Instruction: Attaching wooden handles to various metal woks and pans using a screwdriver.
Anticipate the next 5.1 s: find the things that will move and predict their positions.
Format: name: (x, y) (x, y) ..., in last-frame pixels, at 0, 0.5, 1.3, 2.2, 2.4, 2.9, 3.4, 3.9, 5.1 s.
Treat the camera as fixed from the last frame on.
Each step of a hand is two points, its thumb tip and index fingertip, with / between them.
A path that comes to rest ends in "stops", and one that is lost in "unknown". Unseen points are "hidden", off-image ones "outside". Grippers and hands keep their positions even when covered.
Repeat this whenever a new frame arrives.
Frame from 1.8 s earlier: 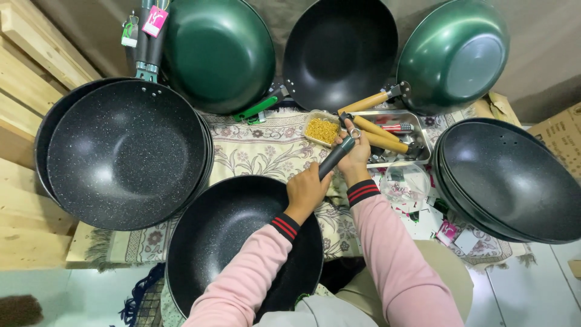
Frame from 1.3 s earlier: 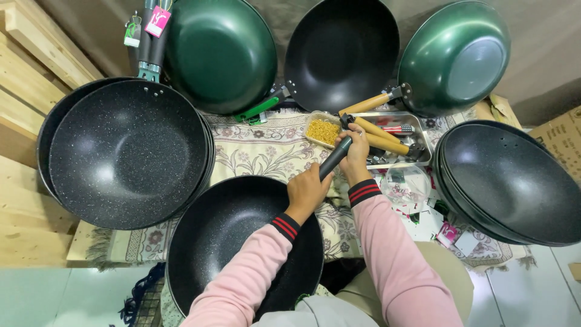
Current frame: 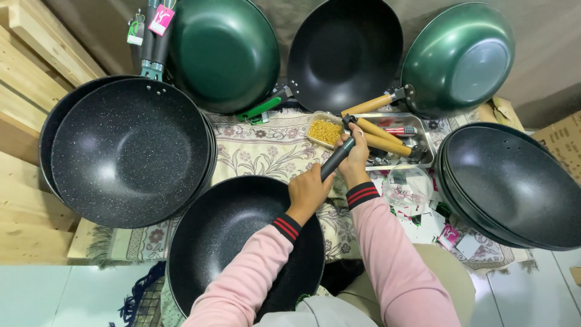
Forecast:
right hand: (355, 129)/(351, 125) (368, 129)/(356, 132) (365, 132)/(352, 126) (366, 130)/(354, 135) (352, 129)/(353, 128) (354, 129)/(354, 130) (358, 130)/(353, 133) stops

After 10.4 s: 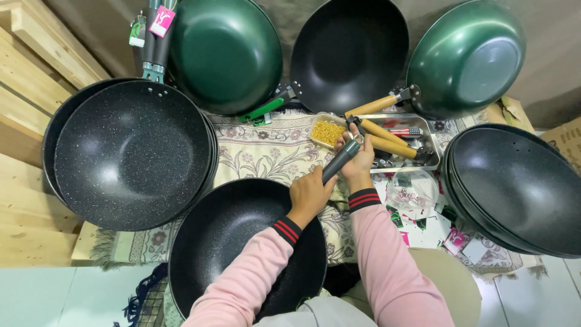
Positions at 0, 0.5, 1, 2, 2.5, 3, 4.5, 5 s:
right hand: (368, 134)/(351, 124) (356, 127)/(348, 133) (349, 129)/(339, 137) (367, 134)/(356, 133) (368, 130)/(356, 138) (361, 125)/(358, 138) (358, 124)/(353, 135) (357, 125)/(352, 135)

